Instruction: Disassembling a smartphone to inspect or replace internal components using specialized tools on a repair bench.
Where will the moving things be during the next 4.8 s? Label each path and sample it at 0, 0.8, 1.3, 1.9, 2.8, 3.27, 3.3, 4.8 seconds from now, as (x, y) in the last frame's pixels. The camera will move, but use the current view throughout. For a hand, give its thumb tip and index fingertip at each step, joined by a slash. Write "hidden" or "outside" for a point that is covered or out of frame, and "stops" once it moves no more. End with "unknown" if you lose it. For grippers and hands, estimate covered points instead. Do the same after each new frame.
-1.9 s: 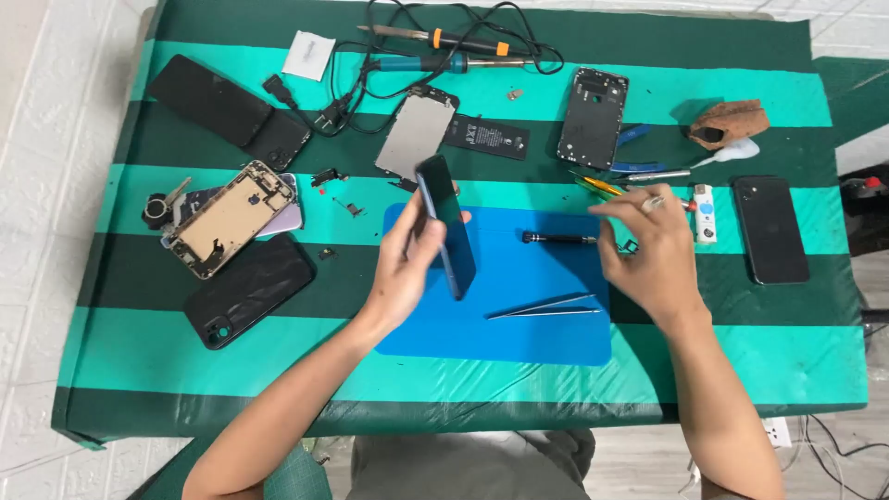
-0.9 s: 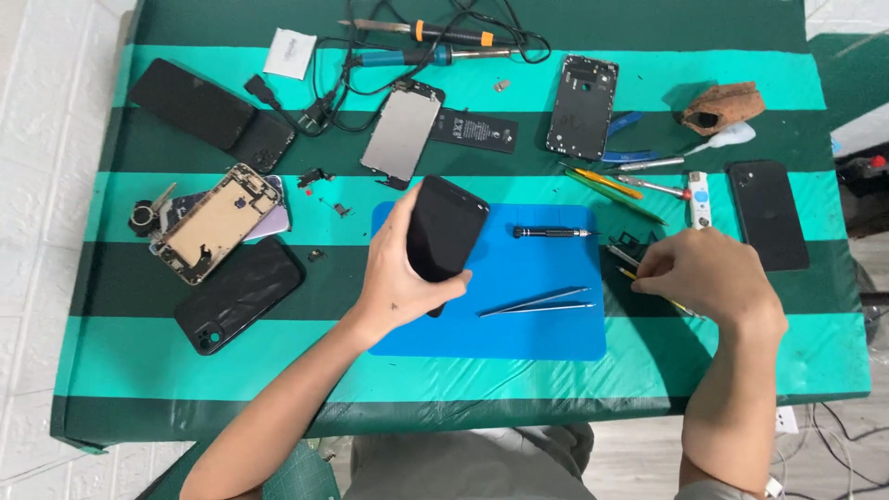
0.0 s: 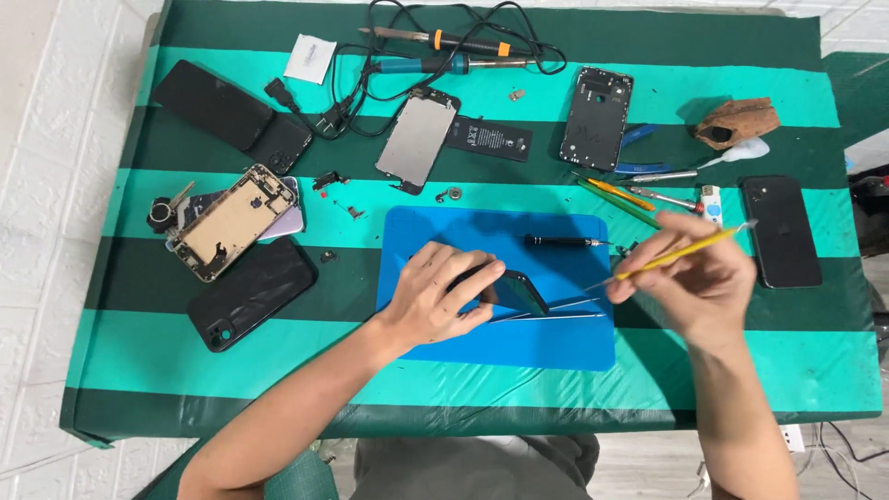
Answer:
black smartphone with blue edge: (497, 285) (491, 270) (493, 270) (491, 265) (497, 261) (497, 261) (497, 261) (490, 251)
thin yellow-handled pry tool: (672, 256) (647, 303) (635, 309) (605, 318) (620, 297) (625, 299) (625, 299) (628, 274)
left hand: (489, 282)/(501, 268) (482, 277)/(512, 279) (462, 273)/(520, 273) (467, 271)/(523, 267) (463, 267)/(522, 262) (464, 262)/(521, 262) (464, 261)/(521, 262) (477, 247)/(510, 235)
right hand: (637, 276)/(659, 219) (560, 290)/(589, 299) (557, 278)/(573, 297) (548, 276)/(556, 291) (556, 262)/(570, 280) (552, 263)/(570, 284) (551, 264)/(570, 284) (571, 245)/(583, 250)

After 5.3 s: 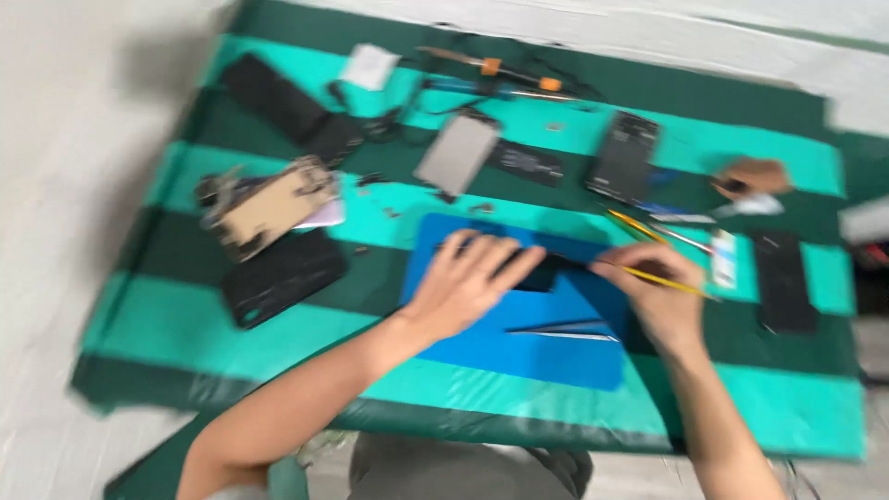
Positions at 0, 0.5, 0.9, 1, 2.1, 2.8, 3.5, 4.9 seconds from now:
black smartphone with blue edge: (522, 267) (526, 270) (533, 301) (532, 300) (529, 310) (527, 308) (525, 308) (524, 289)
thin yellow-handled pry tool: (656, 279) (637, 300) (648, 359) (644, 363) (640, 386) (654, 378) (640, 387) (608, 381)
left hand: (505, 265)/(538, 252) (503, 280)/(540, 256) (520, 300)/(539, 295) (519, 299)/(537, 297) (529, 301)/(549, 328) (526, 295)/(546, 315) (531, 299)/(553, 318) (523, 291)/(554, 292)
right hand: (592, 268)/(614, 266) (567, 290)/(589, 289) (570, 325)/(591, 341) (567, 327)/(591, 342) (576, 331)/(578, 355) (578, 323)/(585, 350) (572, 326)/(572, 350) (575, 319)/(571, 335)

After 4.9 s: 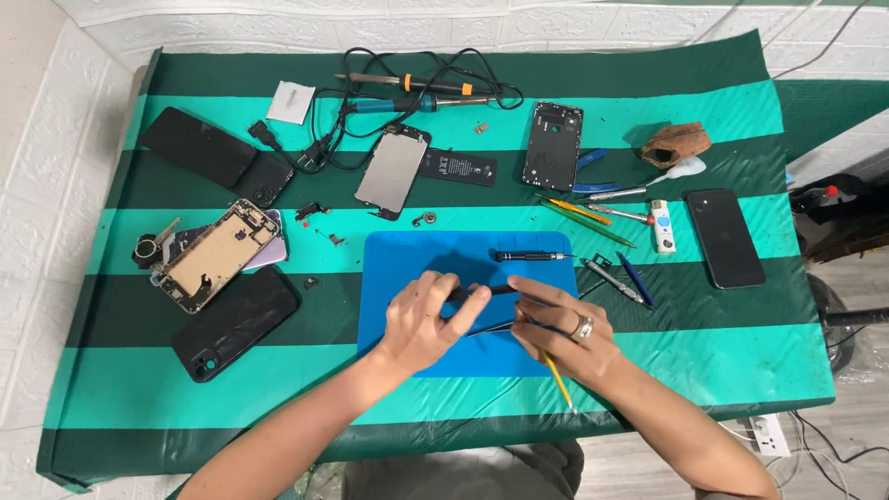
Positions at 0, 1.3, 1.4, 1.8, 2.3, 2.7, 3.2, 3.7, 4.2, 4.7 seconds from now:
black smartphone with blue edge: (465, 293) (463, 301) (463, 302) (463, 297) (462, 304) (464, 306) (460, 304) (461, 301) (451, 283) (450, 271)
thin yellow-handled pry tool: (553, 369) (559, 376) (563, 375) (552, 395) (567, 372) (569, 371) (558, 381) (563, 372) (582, 372) (586, 262)
left hand: (471, 295)/(493, 291) (472, 295)/(489, 301) (472, 297)/(489, 302) (470, 285)/(489, 292) (471, 310)/(477, 291) (477, 303)/(484, 297) (475, 296)/(490, 299) (478, 290)/(496, 291) (449, 274)/(495, 256) (457, 286)/(441, 222)
right hand: (514, 315)/(513, 330) (514, 325)/(509, 336) (516, 326)/(507, 338) (501, 350)/(511, 353) (507, 319)/(511, 337) (506, 319)/(511, 340) (510, 329)/(508, 340) (515, 322)/(511, 332) (533, 324)/(555, 332) (588, 231)/(571, 233)

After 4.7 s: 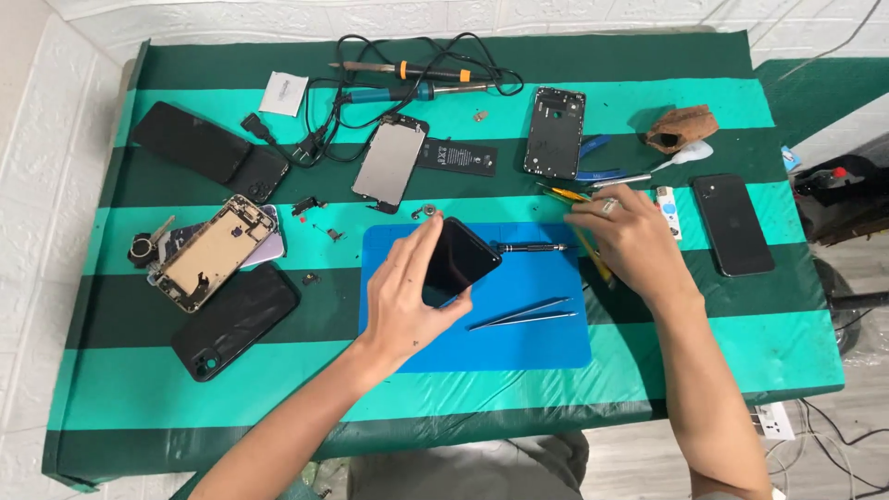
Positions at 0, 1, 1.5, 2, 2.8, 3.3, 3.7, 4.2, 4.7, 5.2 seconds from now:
black smartphone with blue edge: (451, 264) (465, 277) (467, 279) (467, 284) (477, 274) (482, 271) (489, 263) (477, 273) (435, 255) (450, 262)
left hand: (458, 279)/(441, 215) (481, 297)/(441, 209) (468, 312)/(451, 211) (460, 327)/(454, 218) (471, 310)/(449, 214) (481, 316)/(450, 217) (497, 327)/(460, 219) (479, 355)/(476, 260) (464, 288)/(438, 257) (482, 298)/(454, 261)
right hand: (593, 220)/(575, 222) (476, 331)/(470, 268) (475, 338)/(472, 256) (480, 341)/(473, 265) (481, 327)/(481, 252) (491, 317)/(483, 245) (490, 321)/(497, 250) (557, 244)/(550, 240) (618, 267)/(616, 261) (615, 242)/(635, 253)

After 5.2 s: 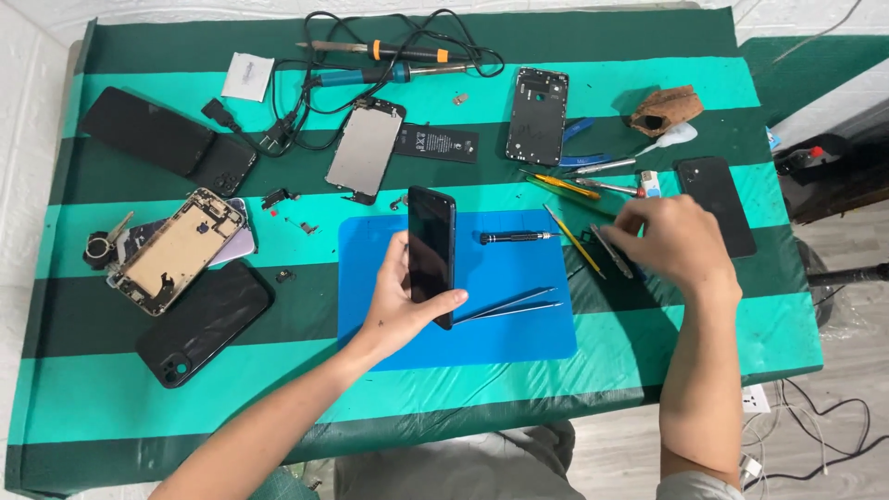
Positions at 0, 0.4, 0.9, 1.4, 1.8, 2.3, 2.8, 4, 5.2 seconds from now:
thin yellow-handled pry tool: (575, 242) (575, 242) (575, 242) (575, 242) (575, 242) (575, 242) (575, 242) (573, 243) (533, 249)
silver screwdriver with red cap: (611, 187) (609, 189) (647, 183) (653, 178) (638, 193) (637, 191) (620, 200) hidden (627, 218)
left hand: (465, 293)/(435, 255) (469, 296)/(443, 247) (470, 298)/(442, 249) (468, 297)/(442, 247) (468, 295)/(440, 249) (467, 296)/(441, 242) (466, 300)/(438, 242) (471, 304)/(427, 226) (459, 307)/(436, 225)
right hand: (601, 231)/(621, 241) (624, 202)/(616, 184) (649, 192)/(644, 188) (653, 189)/(653, 181) (659, 209)/(644, 198) (655, 206)/(643, 198) (642, 215)/(630, 207) (574, 246)/(577, 240) (519, 264)/(533, 243)

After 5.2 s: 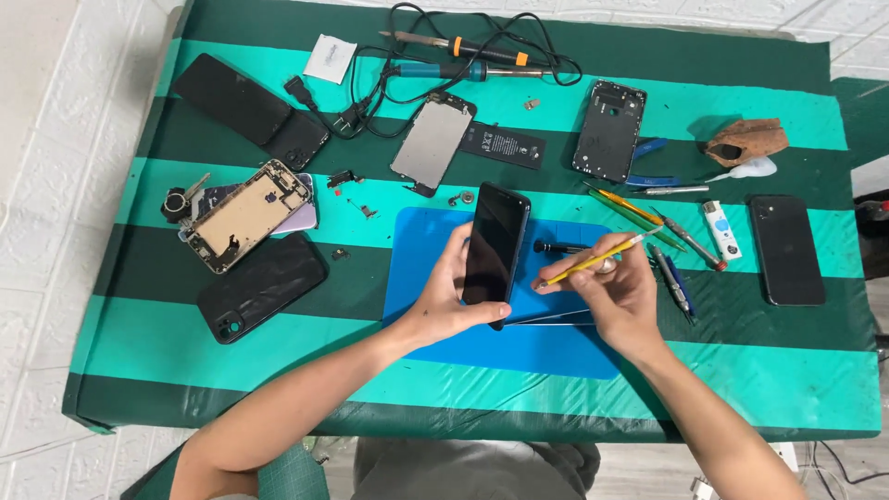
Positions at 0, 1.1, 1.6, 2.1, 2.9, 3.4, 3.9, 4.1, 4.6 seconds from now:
black smartphone with blue edge: (495, 253) (471, 233) (473, 234) (485, 243) (497, 249) (485, 244) (484, 243) (483, 244) (453, 230)
thin yellow-handled pry tool: (594, 258) (602, 216) (610, 224) stops
metal tweezers: (549, 318) (549, 318) (549, 313) (593, 243) (610, 270) (610, 266) (569, 243) (554, 252) (559, 280)
left hand: (508, 305)/(495, 221) (502, 282)/(459, 198) (499, 275)/(461, 192) (506, 284)/(476, 203) (519, 292)/(486, 204) (514, 282)/(477, 201) (511, 281)/(475, 202) (510, 284)/(475, 203) (486, 259)/(437, 194)
right hand: (574, 272)/(593, 252) (603, 242)/(608, 242) (571, 312)/(567, 310) (578, 285)/(581, 236) (557, 275)/(565, 269) (570, 272)/(572, 260) (565, 264)/(566, 250) (555, 269)/(553, 260) (564, 284)/(570, 289)

